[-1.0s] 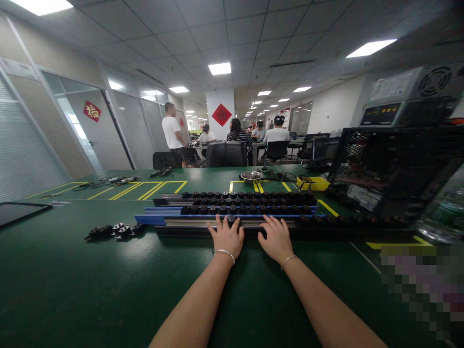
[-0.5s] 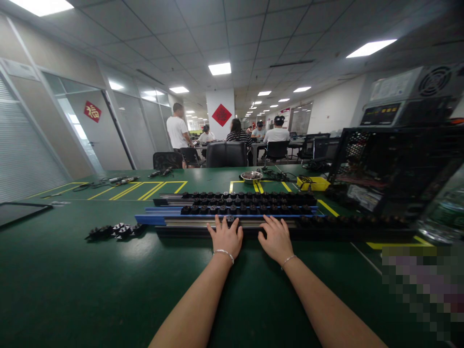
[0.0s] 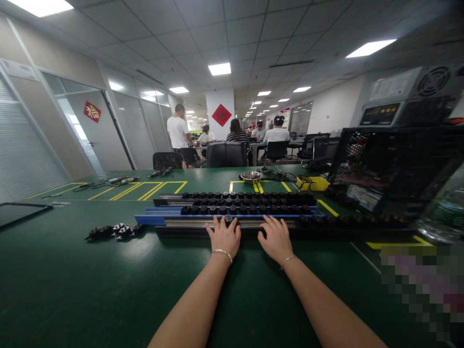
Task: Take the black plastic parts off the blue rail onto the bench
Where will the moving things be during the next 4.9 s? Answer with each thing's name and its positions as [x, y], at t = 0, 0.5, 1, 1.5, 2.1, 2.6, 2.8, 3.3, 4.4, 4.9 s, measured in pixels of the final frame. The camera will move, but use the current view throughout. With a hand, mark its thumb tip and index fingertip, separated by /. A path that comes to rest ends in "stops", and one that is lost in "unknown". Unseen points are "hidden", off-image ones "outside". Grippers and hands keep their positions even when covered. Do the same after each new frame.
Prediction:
black plastic clip: [228, 220] [227, 221] [226, 221] [224, 220] [223, 220] [221, 220] [222, 220] [220, 220] [218, 220] [215, 219]
left hand: [239, 227]/[236, 219] [236, 227]/[234, 219] [235, 227]/[233, 219] [233, 226]/[232, 218] [231, 226]/[230, 219] [229, 225]/[229, 219] [229, 225]/[229, 219] [228, 224]/[227, 219] [224, 225]/[225, 219] [221, 225]/[222, 219]

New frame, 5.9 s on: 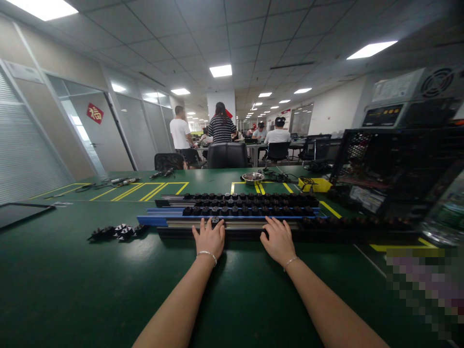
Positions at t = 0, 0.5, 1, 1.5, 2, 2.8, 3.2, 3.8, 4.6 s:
black plastic clip: [215, 221] [211, 221] [208, 221] [206, 221] [203, 221] [201, 220] [199, 220] [195, 221] [192, 221]

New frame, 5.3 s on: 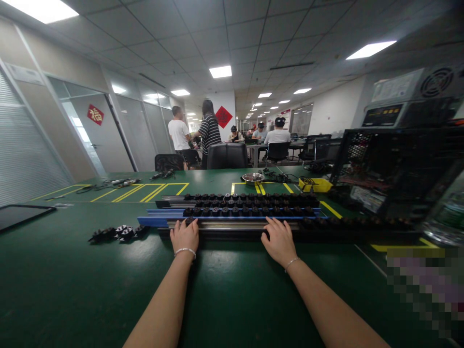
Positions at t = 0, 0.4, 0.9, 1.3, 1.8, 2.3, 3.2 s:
black plastic clip: [189, 221] [187, 221] [185, 221] [183, 222] [180, 222] [178, 222] [175, 223]
left hand: [195, 224]/[196, 220] [193, 223]/[194, 220] [191, 223]/[191, 220] [188, 223]/[190, 220] [185, 223]/[186, 219] [183, 223]/[185, 219] [181, 226]/[182, 222]

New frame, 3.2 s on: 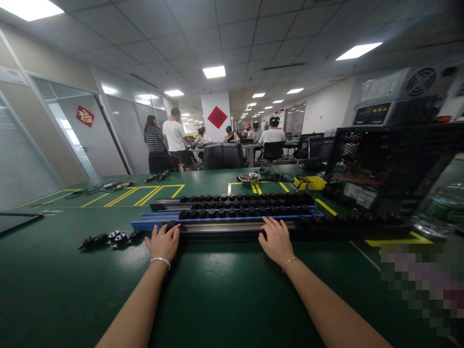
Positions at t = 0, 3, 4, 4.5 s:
black plastic clip: [171, 226] hidden [141, 236] [141, 236]
right hand: [262, 233]/[261, 232] [263, 234]/[261, 232] [286, 224]/[290, 215] [286, 224]/[289, 215]

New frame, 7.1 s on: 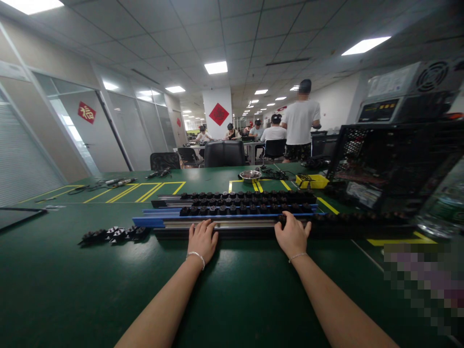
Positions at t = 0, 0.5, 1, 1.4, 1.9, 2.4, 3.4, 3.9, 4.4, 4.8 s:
black plastic clip: [282, 220] [279, 220] [277, 220] [274, 221] [271, 221] [266, 222] [262, 221] [259, 221] stops
right hand: [281, 223]/[283, 214] [279, 224]/[280, 214] [278, 224]/[278, 215] [277, 224]/[277, 215] [276, 224]/[276, 223] [273, 225]/[272, 225] [269, 227]/[266, 226] [268, 228]/[264, 226] stops

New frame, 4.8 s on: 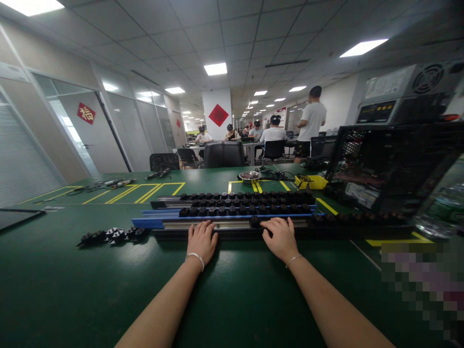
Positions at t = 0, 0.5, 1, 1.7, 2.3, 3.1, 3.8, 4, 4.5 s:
black plastic clip: [255, 222] [252, 222] [248, 223] [244, 222] [244, 221] [240, 222] [237, 221] [237, 221] [234, 222]
left hand: [215, 233]/[216, 225] [215, 233]/[215, 225] [222, 237]/[223, 223] [246, 245]/[247, 224] [255, 240]/[252, 221] [252, 239]/[247, 221] [250, 238]/[245, 221] [250, 237]/[244, 220] [248, 231]/[241, 220]
right hand: [266, 230]/[260, 226] [264, 231]/[257, 226] [261, 234]/[253, 226] [260, 237]/[251, 225] [261, 237]/[254, 224] stops

